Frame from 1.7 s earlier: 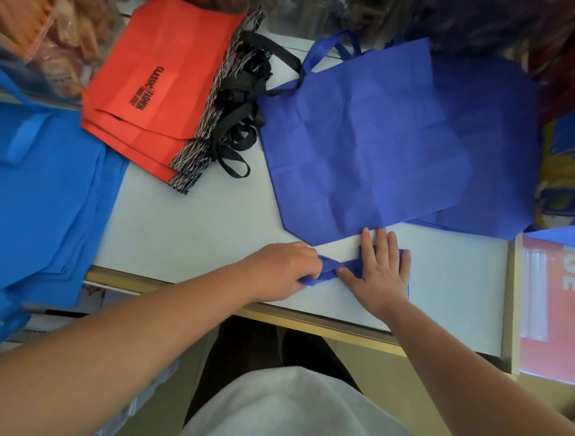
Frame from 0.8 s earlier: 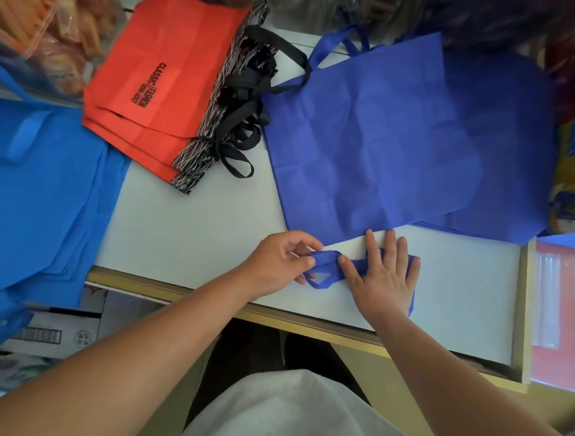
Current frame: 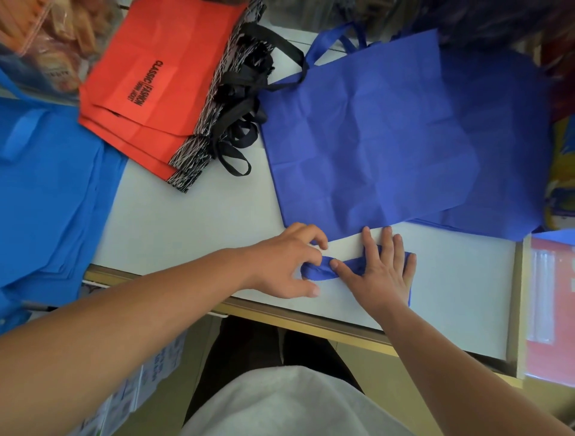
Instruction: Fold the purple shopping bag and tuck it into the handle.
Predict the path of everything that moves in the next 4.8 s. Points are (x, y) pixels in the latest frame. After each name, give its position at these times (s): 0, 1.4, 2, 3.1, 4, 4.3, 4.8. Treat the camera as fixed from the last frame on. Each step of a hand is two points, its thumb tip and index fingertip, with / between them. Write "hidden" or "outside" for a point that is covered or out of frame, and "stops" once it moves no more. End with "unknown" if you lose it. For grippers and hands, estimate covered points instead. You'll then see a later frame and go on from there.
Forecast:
purple shopping bag: (367, 271) (379, 279) (388, 289) (470, 311) (480, 321) (472, 329) (485, 324)
left hand: (320, 286)/(304, 277) (335, 245)/(327, 255) (343, 252)/(335, 263) (470, 300)/(460, 276) (417, 296)/(435, 289) (437, 293)/(433, 295) (464, 291)/(445, 292)
right hand: (336, 257)/(367, 227) (362, 269)/(367, 239) (397, 277)/(400, 277) (436, 319)/(463, 276) (470, 322)/(483, 297) (463, 329)/(459, 300) (473, 315)/(490, 299)

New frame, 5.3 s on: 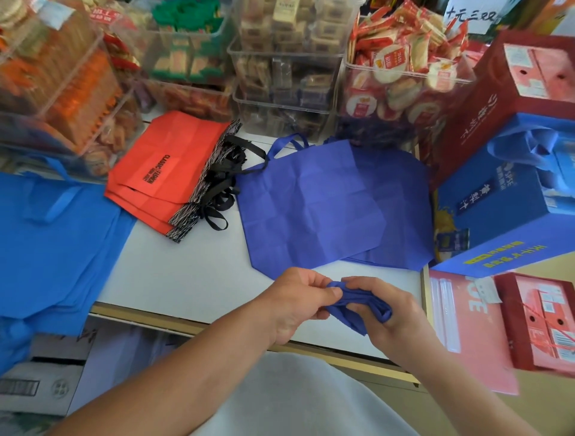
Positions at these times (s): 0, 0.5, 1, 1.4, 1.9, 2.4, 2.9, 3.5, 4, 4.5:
purple shopping bag: (356, 305) (348, 310) (348, 300) (341, 302) (342, 290) (283, 293) (345, 290) (425, 323) (402, 321) (399, 339)
left hand: (339, 290)/(339, 292) (327, 276)/(330, 282) (320, 268)/(324, 274) (327, 263)/(328, 271) (326, 273)/(324, 254) (295, 280)/(302, 265) (333, 278)/(335, 268) (416, 333)/(402, 317) (371, 325)/(363, 321) (318, 309)/(317, 308)
right hand: (359, 307)/(345, 285) (347, 307)/(330, 285) (337, 298)/(339, 287) (333, 291)/(340, 278) (356, 277)/(353, 271) (306, 280)/(309, 271) (354, 311)/(355, 300) (419, 333)/(417, 328) (382, 333)/(380, 301) (393, 347)/(392, 315)

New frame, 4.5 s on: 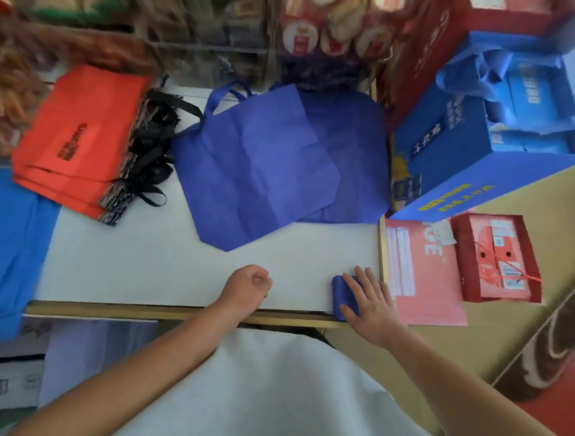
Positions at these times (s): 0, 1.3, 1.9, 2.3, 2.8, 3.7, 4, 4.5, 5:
purple shopping bag: (349, 297) (310, 290) stops
purple shopping bag: (254, 167) (239, 190) (243, 218) (244, 222) (242, 240) (241, 239) (246, 240) (245, 246) (237, 255)
left hand: (269, 276)/(268, 275) (192, 249)/(187, 252) (176, 269)/(171, 276) (172, 260)/(166, 263) (157, 235)/(154, 240) (212, 261)/(214, 242) (188, 266)/(195, 252) (183, 273)/(176, 277) (173, 272)/(165, 275)
right hand: (346, 303)/(348, 271) (235, 260)/(242, 237) (225, 288)/(238, 251) (237, 280)/(245, 264) (299, 229)/(303, 235) (230, 273)/(239, 252) (242, 267)/(244, 255) (233, 277)/(239, 264) (240, 281)/(244, 270)

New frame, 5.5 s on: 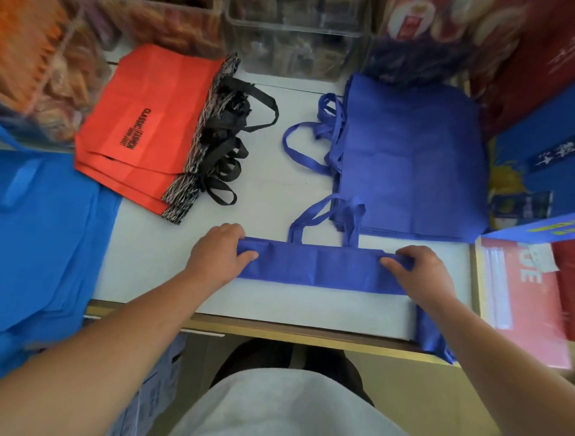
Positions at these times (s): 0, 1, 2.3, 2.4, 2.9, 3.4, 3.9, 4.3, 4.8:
purple shopping bag: (323, 266) (288, 226) (318, 230) (321, 238) (311, 260) (298, 263) (302, 256) stops
left hand: (252, 252)/(240, 241) (245, 293)/(244, 284) (278, 250)/(295, 255) (284, 265)/(303, 252) (294, 259)/(291, 264) (287, 305)/(295, 272) (289, 290)/(295, 268) (292, 247)/(287, 252) (293, 254)/(287, 224)
right hand: (383, 256)/(396, 255) (319, 178)/(344, 138) (322, 278)/(314, 262) (331, 265)/(320, 256) (320, 238)/(335, 201) (311, 234)/(315, 216) (309, 265)/(303, 257) (307, 255)/(309, 250) (305, 237)/(308, 226)

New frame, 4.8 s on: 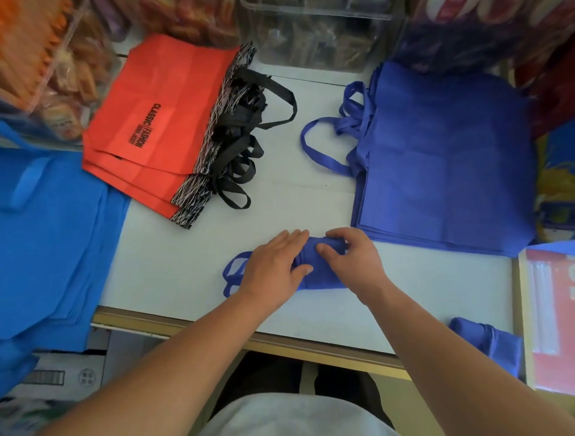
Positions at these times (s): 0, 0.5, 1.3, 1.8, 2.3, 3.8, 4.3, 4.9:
purple shopping bag: (318, 264) (331, 281) (341, 283) (325, 295) (335, 292) (328, 289) (332, 286) (340, 300)
left hand: (310, 265)/(304, 231) (320, 295)/(319, 269) (293, 326)/(289, 309) (269, 265)/(262, 281) (282, 281)/(275, 300) (295, 275)/(282, 277) (295, 273)/(287, 288) (294, 275)/(289, 290)
right hand: (323, 247)/(327, 234) (340, 275)/(341, 254) (345, 287)/(341, 253) (322, 293)/(335, 263) (319, 295)/(334, 261) (307, 279)/(328, 244) (300, 288)/(324, 249) (342, 283)/(348, 261)

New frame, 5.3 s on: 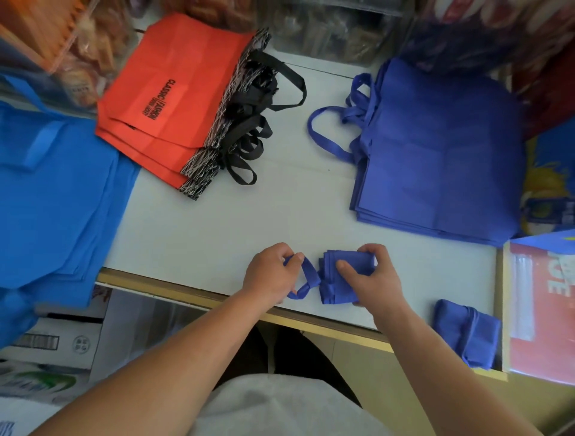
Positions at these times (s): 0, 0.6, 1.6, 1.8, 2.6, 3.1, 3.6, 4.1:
purple shopping bag: (343, 276) (340, 287) (367, 290) (383, 273) (378, 258) (385, 258) (384, 266) (403, 290)
left hand: (299, 252)/(293, 264) (292, 265)/(287, 275) (353, 244)/(357, 258) (346, 256)/(354, 236) (343, 224)/(350, 223) (345, 226)/(364, 214) (349, 224)/(348, 231) (352, 264)/(361, 254)
right hand: (342, 261)/(357, 253) (340, 275)/(346, 257) (360, 292)/(375, 268) (373, 263)/(392, 248) (362, 248)/(373, 223) (372, 258)/(386, 223) (366, 272)/(374, 219) (379, 292)/(383, 258)

